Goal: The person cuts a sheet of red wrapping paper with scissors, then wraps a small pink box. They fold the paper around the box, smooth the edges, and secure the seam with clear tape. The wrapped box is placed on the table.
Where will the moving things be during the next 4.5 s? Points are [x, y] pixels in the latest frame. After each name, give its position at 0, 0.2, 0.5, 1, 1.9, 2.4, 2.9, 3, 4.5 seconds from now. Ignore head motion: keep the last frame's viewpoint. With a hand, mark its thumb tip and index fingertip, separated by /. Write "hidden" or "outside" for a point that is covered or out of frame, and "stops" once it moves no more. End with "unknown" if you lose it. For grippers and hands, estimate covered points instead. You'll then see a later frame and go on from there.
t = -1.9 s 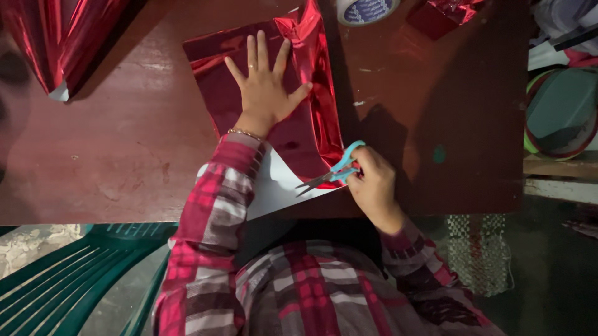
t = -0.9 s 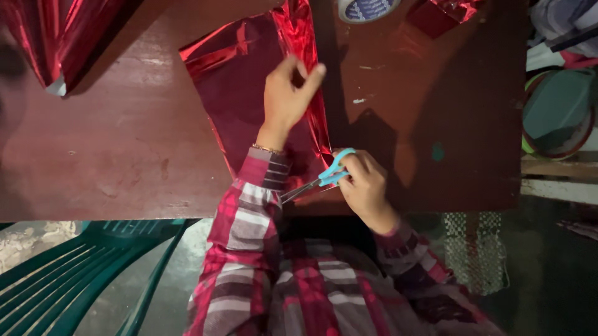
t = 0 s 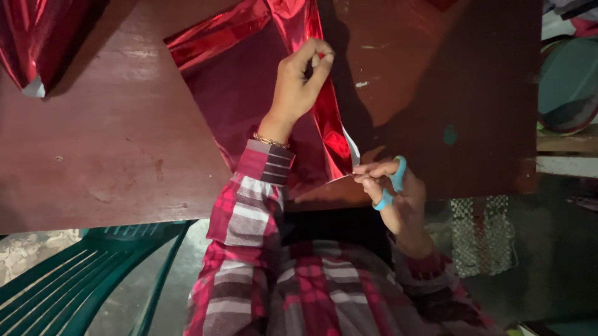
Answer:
blue-handled scissors: [391, 184] [396, 189] [405, 205] [397, 184] [375, 152] [374, 152] [374, 151] [375, 152] [374, 145]
right hand: [368, 182]/[374, 177] [366, 191]/[367, 171] [378, 223]/[384, 203] [397, 211]/[391, 210] [380, 167]/[382, 182] [369, 174]/[375, 176] [373, 168]/[376, 177] [377, 166]/[378, 181] [378, 159]/[376, 172]

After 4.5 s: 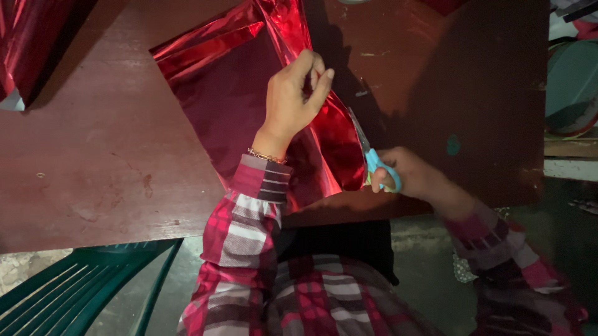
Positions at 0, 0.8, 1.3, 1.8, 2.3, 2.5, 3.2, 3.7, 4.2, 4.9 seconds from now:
blue-handled scissors: [373, 160] [367, 153] [365, 147] [361, 141] [359, 137] [361, 136] [357, 129] [354, 130] [351, 137] [350, 135]
left hand: [330, 70]/[316, 75] [329, 71]/[316, 76] [329, 72]/[316, 77] [329, 71]/[317, 76] [327, 71]/[317, 74] [324, 68]/[317, 72] [323, 69]/[320, 73] [309, 58]/[314, 50] outside outside
right hand: [378, 175]/[376, 186] [364, 170]/[368, 175] [361, 166]/[364, 169] [358, 164]/[368, 167] [353, 156]/[360, 159] [354, 155]/[359, 158] [350, 146]/[359, 153] [350, 148]/[359, 154] [344, 156]/[355, 156] [348, 153]/[359, 158]

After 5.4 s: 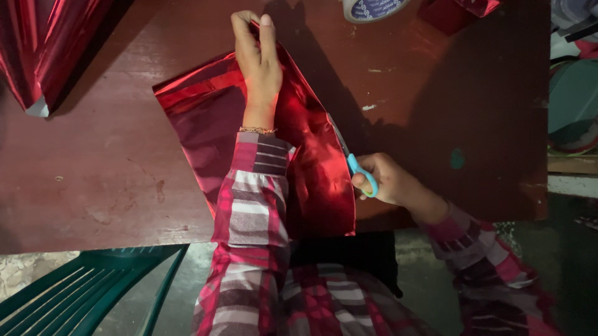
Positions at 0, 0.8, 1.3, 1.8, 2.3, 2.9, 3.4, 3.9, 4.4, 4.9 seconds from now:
blue-handled scissors: [353, 163] [349, 159] [346, 153] [343, 147] [341, 140] [338, 132] [336, 126] [333, 119] [331, 113] [332, 110]
left hand: [263, 18]/[260, 24] [264, 20]/[262, 25] [265, 18]/[261, 24] [265, 19]/[263, 24] [266, 19]/[262, 24] [267, 18]/[263, 24] [267, 18]/[263, 23] [269, 18]/[264, 22] [270, 17]/[264, 21] [271, 17]/[273, 19]
right hand: [355, 178]/[361, 188] [355, 169]/[356, 185] [353, 165]/[356, 181] [347, 160]/[357, 174] [344, 153]/[351, 166] [344, 144]/[355, 160] [340, 134]/[354, 152] [334, 128]/[350, 146] [333, 121]/[349, 141] [334, 116]/[352, 135]

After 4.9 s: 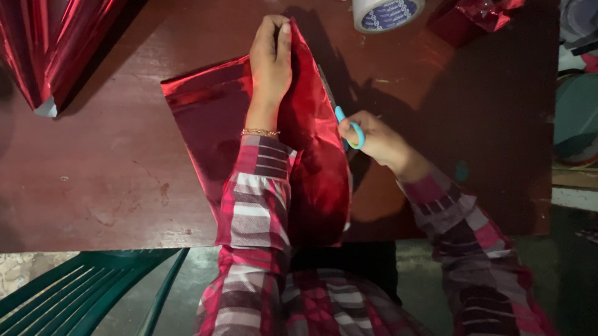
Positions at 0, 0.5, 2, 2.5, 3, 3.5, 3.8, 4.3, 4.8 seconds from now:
blue-handled scissors: [340, 116] [340, 113] [327, 91] [325, 85] [319, 73] [316, 65] [316, 64] [324, 50] [348, 69]
red foil wrapping sheet with white back: [282, 135] [283, 134] [243, 126] [242, 125] [240, 124] [239, 123] [239, 122] [282, 132] [289, 132]
left hand: [285, 24]/[287, 26] [284, 26]/[285, 28] [282, 29]/[286, 31] [289, 30]/[288, 31] [287, 28]/[288, 31] [288, 28]/[289, 28] [289, 28]/[290, 29] [293, 32]/[294, 29] [296, 34]/[294, 31]
right hand: [342, 122]/[359, 142] [338, 120]/[358, 139] [330, 100]/[333, 126] [329, 91]/[327, 117] [326, 74]/[322, 106] [323, 62]/[318, 97] [323, 58]/[319, 94] [324, 53]/[320, 81] [331, 91]/[334, 89]

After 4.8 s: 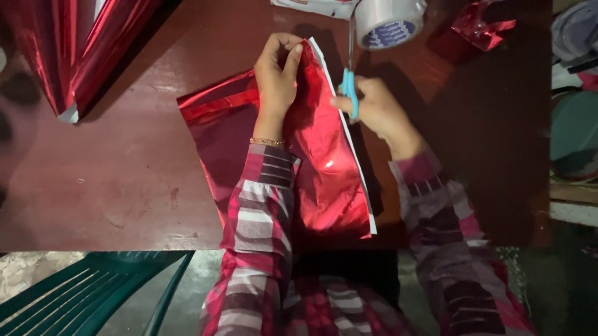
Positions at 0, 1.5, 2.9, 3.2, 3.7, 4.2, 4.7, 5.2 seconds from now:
blue-handled scissors: [349, 79] [422, 112] stops
red foil wrapping sheet with white back: [292, 140] [263, 135] [270, 125] [275, 121] [312, 125] [367, 117] [353, 118] [250, 56]
red foil wrapping sheet with white back: hidden [355, 151] [355, 151] [355, 151] [355, 151] [286, 130] [249, 103] [90, 41]
left hand: [299, 46]/[298, 43] [229, 104]/[211, 92] [243, 121]/[224, 104] [249, 116]/[233, 111] [290, 129]/[282, 122] [230, 131]/[210, 115] [181, 98]/[172, 96] [10, 48]/outside
right hand: [334, 101]/[336, 98] [420, 137]/[444, 116] [273, 148]/[294, 90] [292, 146]/[317, 91] [311, 131]/[326, 91] [363, 122]/[373, 87] [358, 120]/[351, 92] [257, 47]/[242, 40]

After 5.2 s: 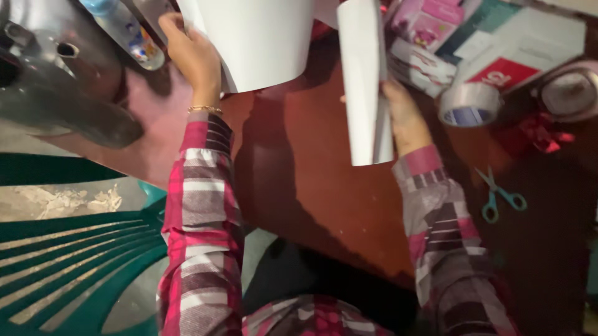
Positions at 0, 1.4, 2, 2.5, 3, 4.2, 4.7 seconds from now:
red foil wrapping sheet with white back: [365, 82] [367, 83] [419, 158] [434, 171] [433, 168] [444, 179] [433, 173]
red foil wrapping sheet with white back: [252, 37] [257, 27] stops
left hand: [192, 27]/[181, 17] [233, 40]/[197, 21] [397, 158]/[400, 132] [402, 170]/[413, 146] [370, 149]/[376, 133] [359, 145]/[381, 147] [396, 180]/[376, 138]
right hand: [376, 76]/[363, 67] [365, 86]/[372, 63] [442, 163]/[474, 135] [437, 187]/[484, 146] [505, 197]/[513, 179] [522, 200]/[511, 195] [497, 202]/[496, 199]

